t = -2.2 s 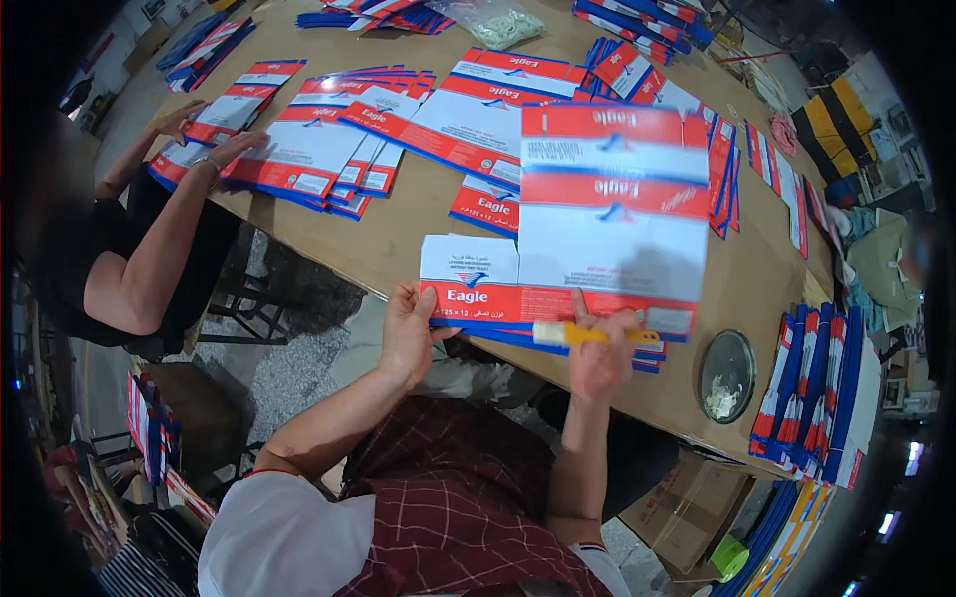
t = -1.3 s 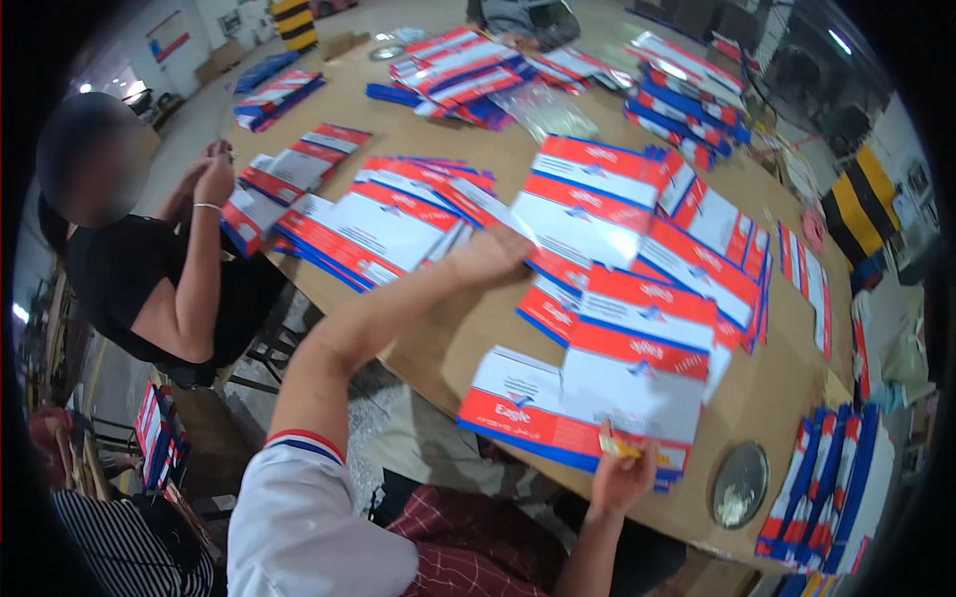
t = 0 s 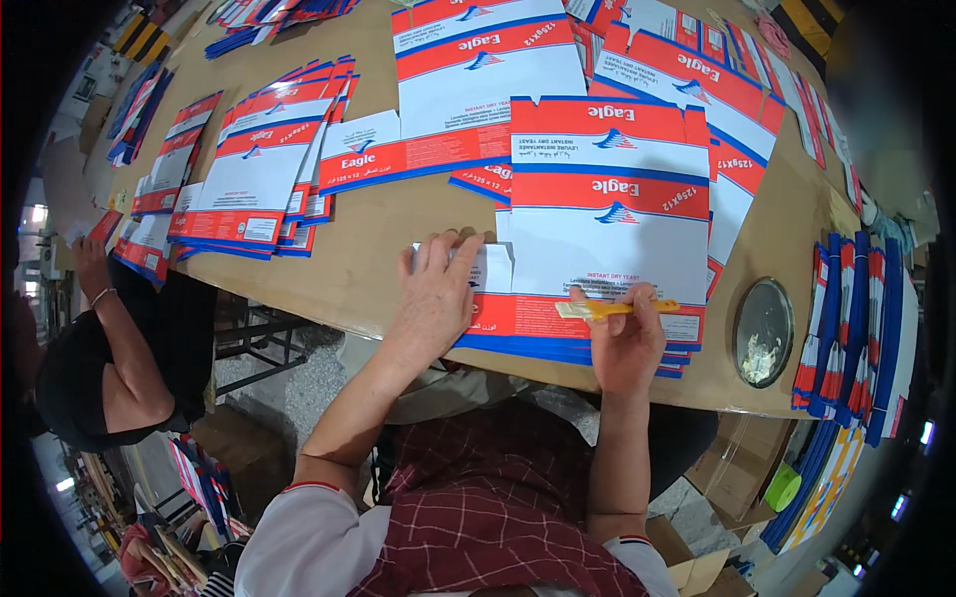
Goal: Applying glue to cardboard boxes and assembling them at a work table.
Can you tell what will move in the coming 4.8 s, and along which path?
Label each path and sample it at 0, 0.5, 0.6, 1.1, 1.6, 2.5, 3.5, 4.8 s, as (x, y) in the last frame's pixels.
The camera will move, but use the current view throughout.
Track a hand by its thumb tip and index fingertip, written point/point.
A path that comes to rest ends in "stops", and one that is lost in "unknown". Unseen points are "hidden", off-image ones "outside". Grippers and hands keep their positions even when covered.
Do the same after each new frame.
yellow-handled glue brush: (612, 309) (567, 310) (561, 315) (617, 372) (788, 375) (764, 351) (541, 315) (563, 298)
left hand: (461, 278)/(476, 239) (443, 304)/(446, 308) (446, 306)/(447, 308) (413, 301)/(424, 303) (419, 288)/(428, 292) (417, 300)/(427, 295) unknown
right hand: (645, 295)/(640, 306) (577, 301)/(576, 302) (564, 310)/(566, 308) (611, 362)/(626, 360) (791, 363)/(786, 371) (791, 365)/(777, 359) (531, 311)/(544, 316) (558, 290)/(567, 300)

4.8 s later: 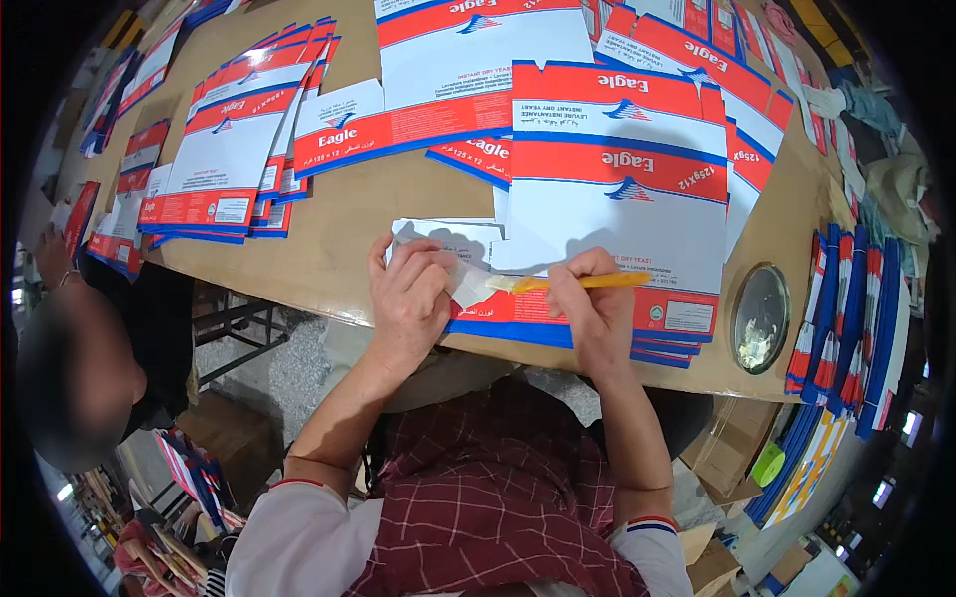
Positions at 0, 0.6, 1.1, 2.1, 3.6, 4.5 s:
yellow-handled glue brush: (571, 282) (578, 262) (586, 262) (568, 276) (581, 273) (565, 269)
left hand: (429, 279)/(441, 285) (426, 284)/(435, 288) (418, 280)/(427, 288) (428, 277)/(417, 287) stops
right hand: (566, 274)/(574, 284) (577, 247)/(572, 265) (595, 244)/(586, 266) (556, 261)/(555, 282) (572, 252)/(564, 276) (555, 258)/(547, 272)

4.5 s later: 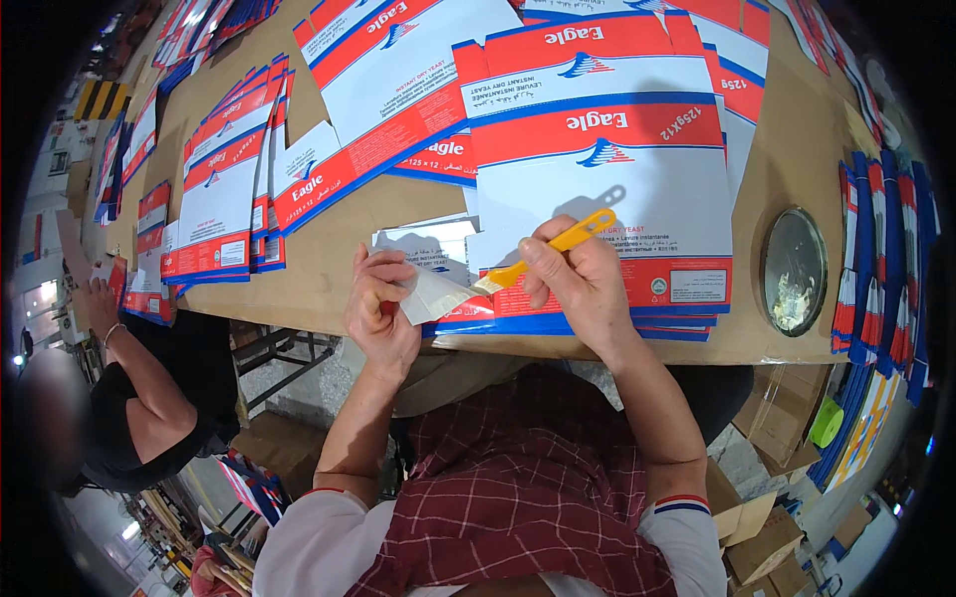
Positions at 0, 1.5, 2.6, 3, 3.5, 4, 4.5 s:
yellow-handled glue brush: (544, 254) (549, 260) (584, 247) (610, 222) (617, 200) (621, 191) (627, 196)
left hand: (414, 282)/(401, 297) (412, 281)/(400, 297) (408, 279)/(397, 295) (473, 288)/(478, 262) (487, 316)/(500, 297) (404, 357)/(419, 331) (418, 327)/(408, 322)
right hand: (528, 244)/(527, 259) (543, 249)/(540, 262) (594, 217)/(588, 239) (647, 204)/(629, 207) (654, 185)/(632, 190) (660, 179)/(639, 183) (664, 189)/(643, 191)

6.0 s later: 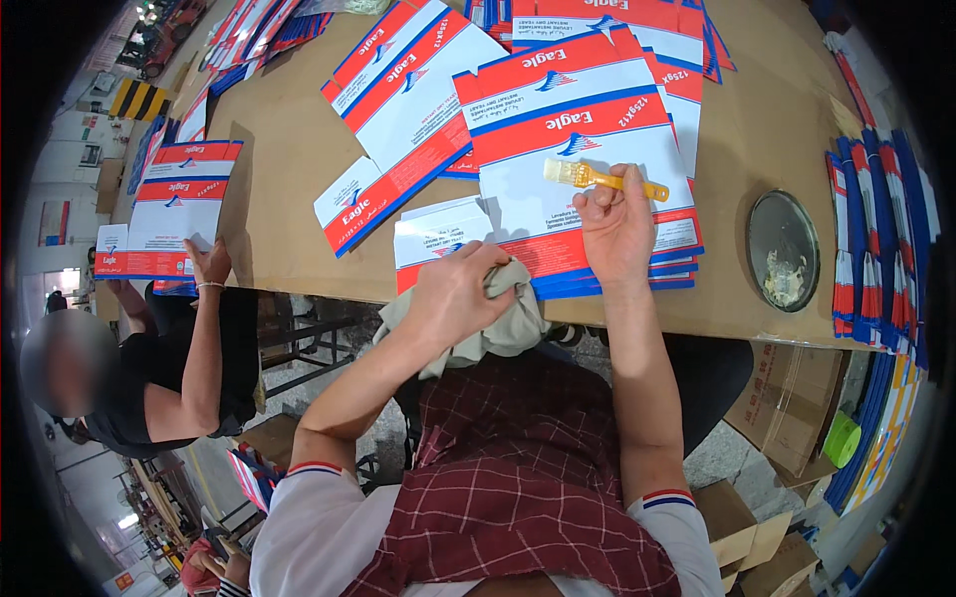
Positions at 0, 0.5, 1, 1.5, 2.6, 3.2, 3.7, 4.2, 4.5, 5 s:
yellow-handled glue brush: (605, 181) (601, 182) (604, 179) (614, 177) (666, 237) (595, 207) (586, 214) (573, 232) (569, 258) (556, 267)
flat Eagle cardboard box blank: (412, 93) (412, 93) (412, 93) (412, 93) outside (594, 177) (591, 173) stops
pale grey-green wiping cloth: (478, 321) (481, 308) (477, 348) (462, 360) stops
left hand: (511, 292)/(502, 260) (507, 250)/(487, 230) (458, 329)/(460, 298) (417, 287)/(411, 262) (346, 182)/(334, 134) (475, 251)/(477, 214) (463, 260)/(477, 214) (454, 275)/(462, 269) stops
right hand: (638, 173)/(617, 173) (634, 174)/(612, 174) (634, 171)/(614, 173) (645, 173)/(624, 173) (693, 209)/(686, 222) (624, 194)/(608, 199) (624, 201)/(602, 207) (593, 225)/(589, 226) (554, 258)/(563, 261) (538, 268)/(546, 271)

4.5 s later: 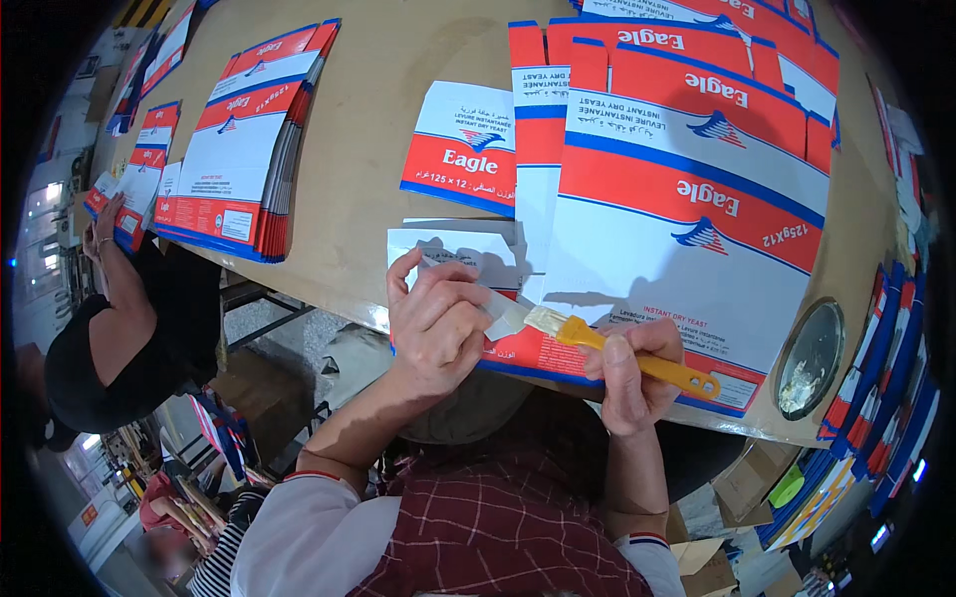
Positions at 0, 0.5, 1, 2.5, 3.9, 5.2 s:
yellow-handled glue brush: (621, 352) (602, 356) (643, 342) (596, 366) (604, 339) (688, 291)
left hand: (468, 319)/(477, 324) (465, 318)/(476, 325) (466, 313)/(478, 320) (462, 310)/(474, 320) (461, 316)/(469, 319) (418, 185)/(397, 142)
right hand: (604, 347)/(612, 352) (578, 348)/(589, 359) (640, 349)/(640, 338) (579, 360)/(592, 359) (577, 338)/(583, 331) (715, 284)/(696, 283)

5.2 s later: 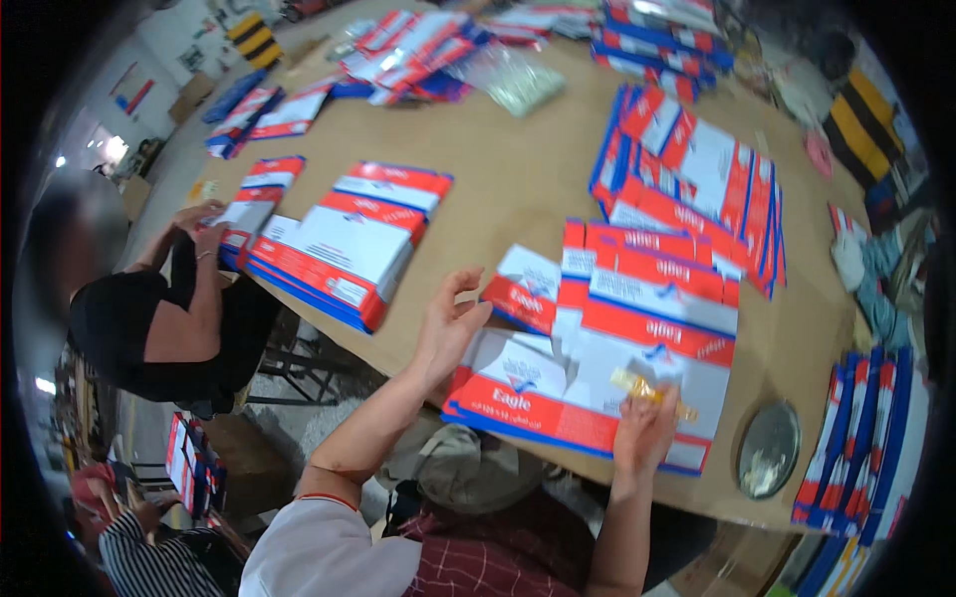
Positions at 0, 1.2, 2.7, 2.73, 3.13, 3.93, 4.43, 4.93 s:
yellow-handled glue brush: (653, 394) (712, 596) (684, 394) (684, 395) (667, 395) (707, 449) (717, 476) (793, 505)
flat Eagle cardboard box blank: (651, 361) (693, 294) (660, 340) (660, 341) (636, 323) (628, 342) (658, 401) (752, 326)
left hand: (486, 309)/(476, 278) (473, 380)/(496, 366) (460, 433)/(453, 410) (459, 422)/(455, 401) (472, 400)/(481, 398) (466, 424)/(480, 426) (485, 466)/(490, 459) (481, 405)/(502, 394)
right hand: (672, 387)/(658, 388) (756, 571)/(737, 572) (708, 390)/(697, 388) (710, 390)/(699, 388) (704, 380)/(689, 383) (728, 453)/(720, 448) (741, 482)/(732, 475) (817, 506)/(807, 501)

